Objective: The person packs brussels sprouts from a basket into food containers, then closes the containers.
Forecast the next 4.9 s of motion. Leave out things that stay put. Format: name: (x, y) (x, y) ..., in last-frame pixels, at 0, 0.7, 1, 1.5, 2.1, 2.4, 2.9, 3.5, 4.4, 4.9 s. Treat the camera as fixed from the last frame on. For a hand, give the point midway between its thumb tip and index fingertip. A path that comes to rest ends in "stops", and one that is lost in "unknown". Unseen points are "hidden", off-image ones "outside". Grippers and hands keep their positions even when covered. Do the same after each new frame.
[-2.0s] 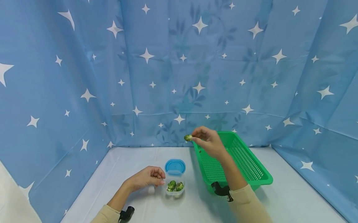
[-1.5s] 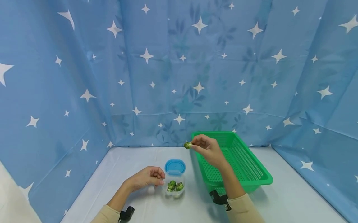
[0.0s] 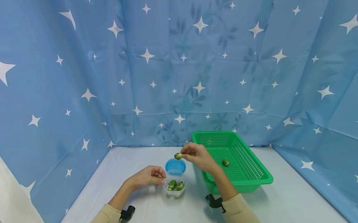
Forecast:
brussels sprout: (178, 156) (176, 166) (178, 171) (178, 175) (179, 177) (180, 179) (179, 179) stops
right hand: (184, 156) (181, 165) (182, 170) (181, 175) (181, 177) (182, 178) (180, 178) (179, 177) (179, 176) (179, 171)

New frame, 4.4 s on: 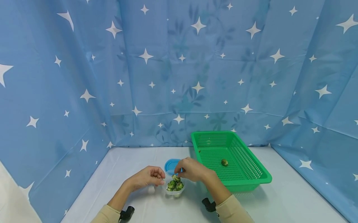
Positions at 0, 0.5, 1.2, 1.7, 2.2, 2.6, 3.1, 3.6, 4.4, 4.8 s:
right hand: (178, 176) (178, 171) (181, 157) (183, 150) (189, 141) (197, 136) (207, 132) (212, 133) (218, 138) (219, 141)

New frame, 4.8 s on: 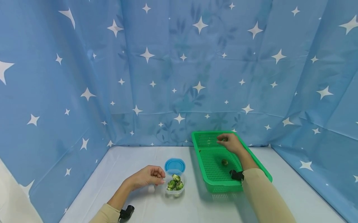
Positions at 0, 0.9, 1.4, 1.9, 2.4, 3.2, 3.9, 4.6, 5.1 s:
brussels sprout: (225, 162) (225, 162) (225, 162) (223, 161) (221, 162) (220, 161) (217, 156) (216, 152) (213, 147)
right hand: (220, 141) (222, 150) (223, 157) (226, 159) (225, 161) (223, 161) (219, 157) (218, 152) (215, 148)

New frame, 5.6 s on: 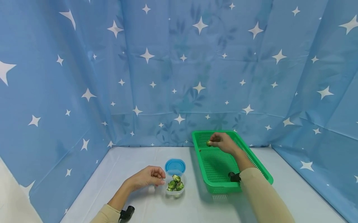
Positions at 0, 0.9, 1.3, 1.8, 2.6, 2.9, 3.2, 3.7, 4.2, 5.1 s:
brussels sprout: (209, 143) (202, 133) (200, 128) (193, 125) (187, 131) (185, 136) (185, 141) (183, 144) (178, 149) (172, 168)
right hand: (212, 143) (206, 134) (205, 128) (198, 126) (192, 131) (190, 137) (190, 142) (188, 145) (183, 150) (175, 170)

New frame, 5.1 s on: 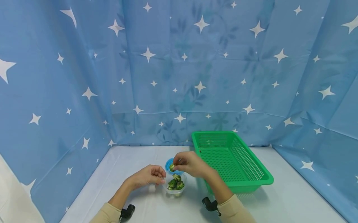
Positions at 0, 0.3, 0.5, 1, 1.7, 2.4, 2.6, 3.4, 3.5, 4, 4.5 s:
brussels sprout: (172, 167) (171, 173) (171, 176) (170, 180) (169, 183) stops
left hand: (167, 180) (167, 180) (168, 180) (168, 181) (168, 180) (168, 181) (168, 181) (168, 181) (168, 181) (167, 180) (166, 166)
right hand: (176, 169) (174, 175) (174, 177) (173, 181) (173, 184) (172, 184) (172, 184) (172, 161) (172, 159) (176, 158) (178, 157)

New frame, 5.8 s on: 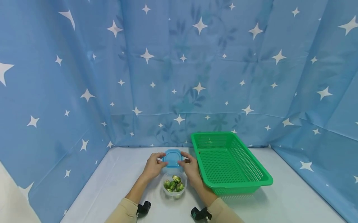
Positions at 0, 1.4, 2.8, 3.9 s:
blue plastic lid: (173, 159) (174, 179) (174, 184) (174, 183)
left hand: (170, 159) (170, 174) (168, 181) (168, 182)
right hand: (182, 158) (173, 171) stops

